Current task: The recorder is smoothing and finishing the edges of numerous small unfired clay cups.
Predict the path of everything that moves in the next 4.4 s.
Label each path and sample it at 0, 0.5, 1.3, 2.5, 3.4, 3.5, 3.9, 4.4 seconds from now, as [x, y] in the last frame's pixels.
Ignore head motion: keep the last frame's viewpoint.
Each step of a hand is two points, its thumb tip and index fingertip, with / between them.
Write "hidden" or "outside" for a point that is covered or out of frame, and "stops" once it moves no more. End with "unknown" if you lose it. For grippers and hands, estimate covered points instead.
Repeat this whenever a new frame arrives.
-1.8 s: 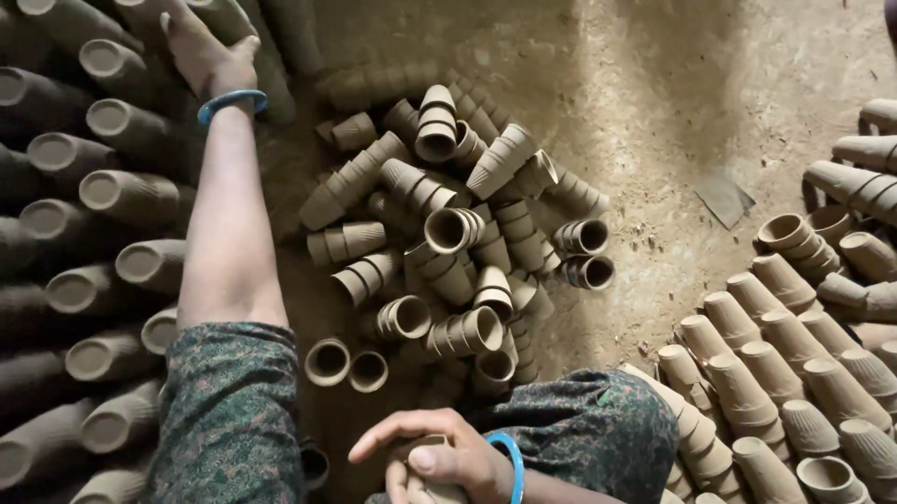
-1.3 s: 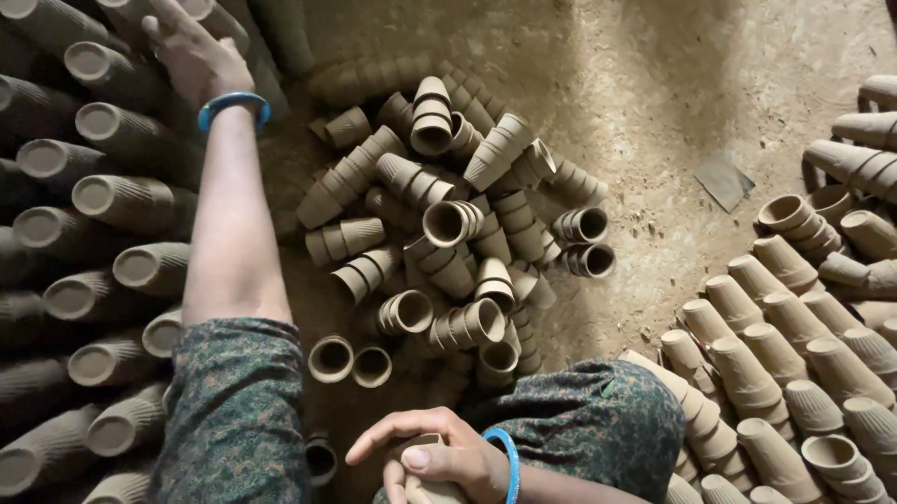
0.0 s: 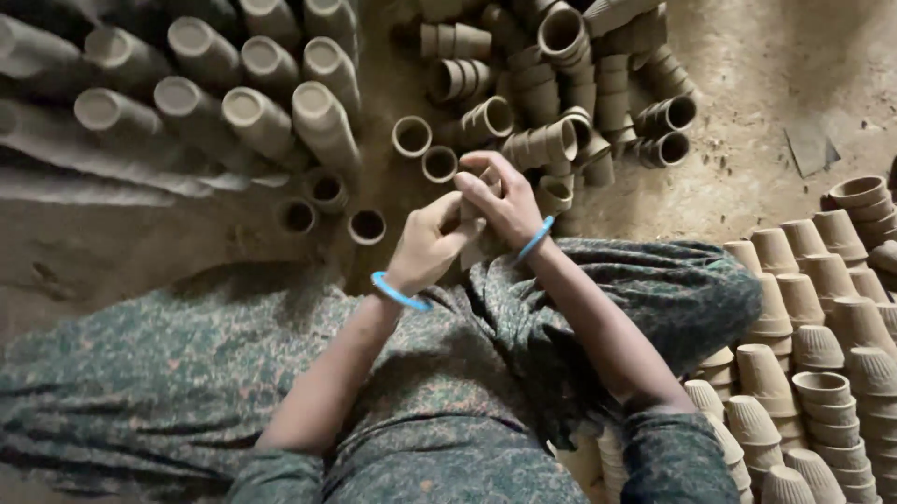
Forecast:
piece of sandpaper: [474, 231] [467, 225] [554, 178] [483, 235] [473, 252] [481, 246] [474, 231] [489, 225]
small clay cup: [411, 136] [411, 136] [399, 130] [445, 210] [448, 211] [458, 205] [457, 198] [460, 208]
left hand: [482, 229]/[481, 203] [465, 221]/[475, 201] [389, 149]/[396, 148] [428, 181]/[446, 202] [438, 188]/[450, 201] [433, 179]/[437, 195] [439, 174]/[438, 192] [453, 187]/[447, 199]
right hand: [461, 182]/[463, 161] [457, 248]/[477, 155] [524, 187]/[557, 119] [463, 164]/[444, 181] [437, 229]/[457, 180] [449, 213]/[460, 179] [451, 198]/[454, 179] [472, 169]/[451, 188]

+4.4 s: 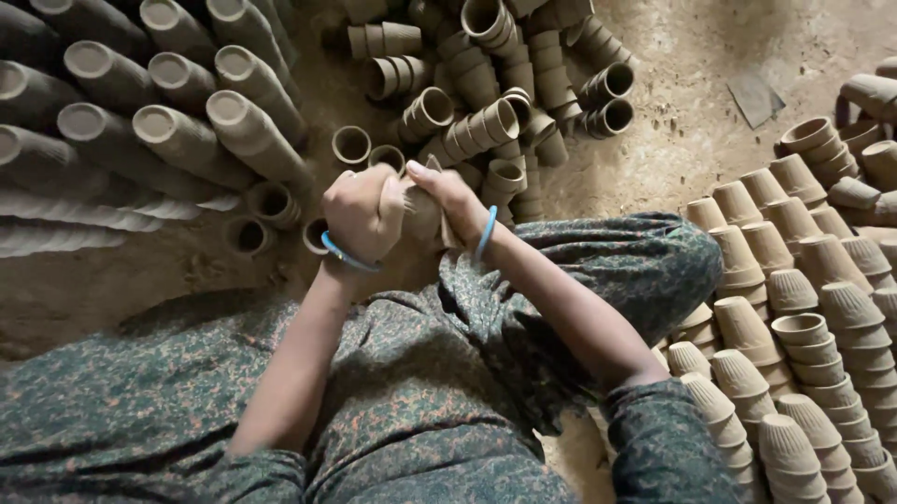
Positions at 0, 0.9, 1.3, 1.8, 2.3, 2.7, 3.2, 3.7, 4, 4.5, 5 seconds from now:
piece of sandpaper: [443, 217] [435, 237] [463, 157] [483, 138] [480, 137] [478, 138] [426, 187] [423, 187] [421, 187] [438, 179] [470, 157]
small clay cup: [412, 204] [405, 209] [389, 170] [375, 218] hidden hidden hidden [380, 224] stops
small clay cup: [385, 160] [385, 160] [385, 160] [385, 160] [393, 142] [390, 137] [389, 142] [316, 174] [366, 197] [379, 203] [387, 173]
small clay cup: hidden hidden hidden hidden hidden [400, 167] [413, 171] [420, 177] [405, 174] [359, 188] [359, 188]
left hand: [395, 183]/[393, 196] [392, 198]/[391, 210] [372, 145]/[371, 159] [387, 218]/[387, 204] [392, 167]/[385, 170] [375, 161]/[371, 160] [365, 160]/[372, 158] [303, 159]/[329, 154] [361, 177]/[386, 170] [400, 211]/[374, 204] [371, 175]/[388, 151]
right hand: [415, 163]/[401, 186] [404, 201]/[406, 201] [448, 117]/[440, 130] [465, 112]/[458, 103] [458, 117]/[451, 106] [459, 119]/[456, 107] [401, 192]/[415, 159] [426, 202]/[439, 166] [418, 208]/[420, 167] [420, 201]/[437, 159] [432, 172]/[449, 128]

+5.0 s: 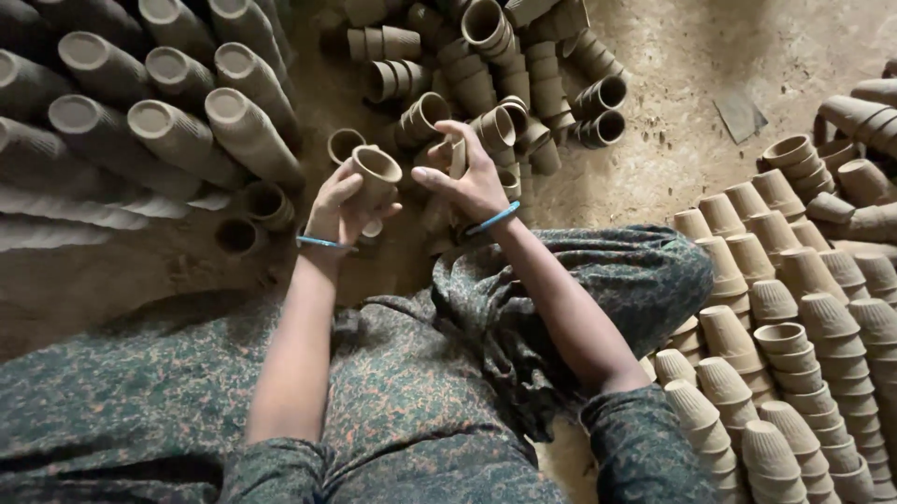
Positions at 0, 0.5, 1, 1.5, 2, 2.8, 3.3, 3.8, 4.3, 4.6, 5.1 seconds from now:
piece of sandpaper: [457, 162] [462, 174] [487, 159] [467, 208] [466, 217] [469, 215] [495, 210] [518, 142] [498, 155] stops
small clay cup: [371, 176] [471, 165] [451, 172] [500, 174] [515, 161] [509, 160] [518, 179] [390, 165] [364, 222] stops
left hand: [356, 177]/[374, 153] [435, 171]/[441, 185] [401, 143]/[417, 162] [440, 139]/[436, 155] [444, 147]/[438, 163] [438, 152]/[431, 165] [450, 156]/[442, 172] [399, 150]/[388, 140] [379, 223]/[381, 214] [353, 197]/[352, 197] [342, 192]/[338, 191]
right hand: [419, 176]/[437, 133] [424, 181]/[440, 140] [465, 145]/[474, 118] [456, 146]/[438, 158] [457, 166]/[456, 164] [464, 155]/[456, 163] [471, 143]/[439, 179] [479, 138]/[518, 105] [459, 160]/[494, 121] [457, 162]/[492, 120] [456, 167]/[486, 125]

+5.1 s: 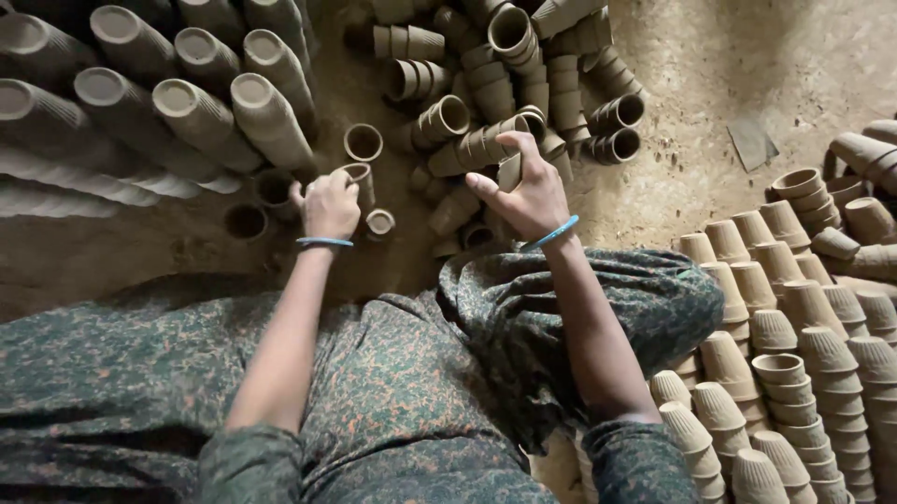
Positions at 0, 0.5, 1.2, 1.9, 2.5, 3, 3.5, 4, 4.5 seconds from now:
piece of sandpaper: [509, 171] [439, 220] [499, 192] [481, 216] [487, 205] [490, 206] [505, 228] [513, 168] [508, 174]
small clay cup: [356, 182] [437, 219] [454, 177] [501, 185] [506, 189] [505, 190] [513, 204] [390, 208] [379, 216]
left hand: [349, 189]/[345, 187] [432, 171]/[450, 176] [418, 146]/[430, 156] [454, 150]/[450, 167] [463, 172]/[452, 171] [454, 153]/[450, 172] [469, 168]/[463, 176] [396, 205]/[383, 187] [396, 191]/[369, 165]
right hand: [470, 176]/[503, 137] [404, 253]/[428, 168] [475, 164]/[506, 124] [476, 168]/[467, 170] [464, 187]/[483, 162] [480, 170]/[480, 170] [486, 155]/[461, 173] [487, 146]/[493, 155] [475, 162]/[489, 156]

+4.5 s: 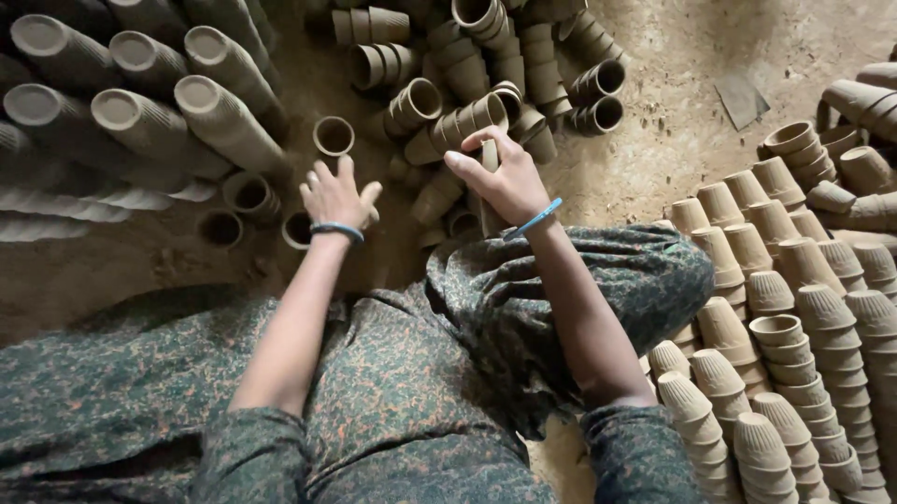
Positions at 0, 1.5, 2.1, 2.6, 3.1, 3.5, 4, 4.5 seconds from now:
piece of sandpaper: [489, 168] [422, 200] hidden hidden [402, 244] [447, 238] [480, 225] [461, 229]
short stack of clay cups: [334, 136] [395, 172] [432, 101] [418, 102] [433, 86] stops
small clay cup: hidden [353, 148] [347, 170] [345, 193] [384, 219] [443, 192] stops
left hand: [381, 190]/[349, 166] [342, 151]/[358, 154] [316, 159]/[334, 148] [317, 164]/[340, 178] [376, 194]/[390, 204] [426, 161]/[420, 172] [442, 164]/[429, 180] [437, 161]/[431, 185]
right hand: [452, 159]/[467, 150] [397, 204]/[409, 158] [428, 120]/[439, 76] [393, 113]/[428, 65] [364, 240]/[380, 187] [439, 194]/[444, 171] [460, 159]/[438, 170] [443, 170]/[437, 175]

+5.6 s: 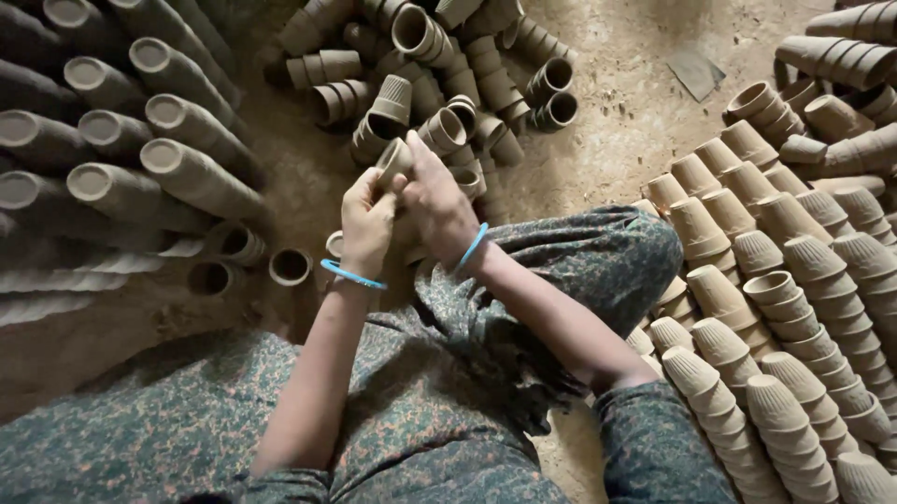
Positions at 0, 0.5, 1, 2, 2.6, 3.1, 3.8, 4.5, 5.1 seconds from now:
piece of sandpaper: [416, 196] [398, 195] [391, 191] [425, 177] [385, 181] [390, 201] [396, 205] [379, 175] [372, 203]
small clay cup: [392, 168] [379, 173] [372, 170] [396, 190] [364, 177] [360, 188] [336, 185] stops
left hand: [405, 180]/[405, 182] [390, 185]/[397, 190] [377, 177]/[384, 187] [378, 174]/[374, 141] [346, 171]/[349, 179] [364, 188]/[360, 213] [324, 180]/[326, 204] [307, 182]/[319, 168] [336, 193]/[340, 206]
right hand: [411, 186]/[413, 138] [382, 186]/[395, 130] [400, 175]/[394, 134] [440, 135]/[390, 139] [389, 192]/[384, 155] [386, 219]/[371, 171] [363, 233]/[350, 193] [409, 190]/[379, 147] [385, 212]/[363, 171]

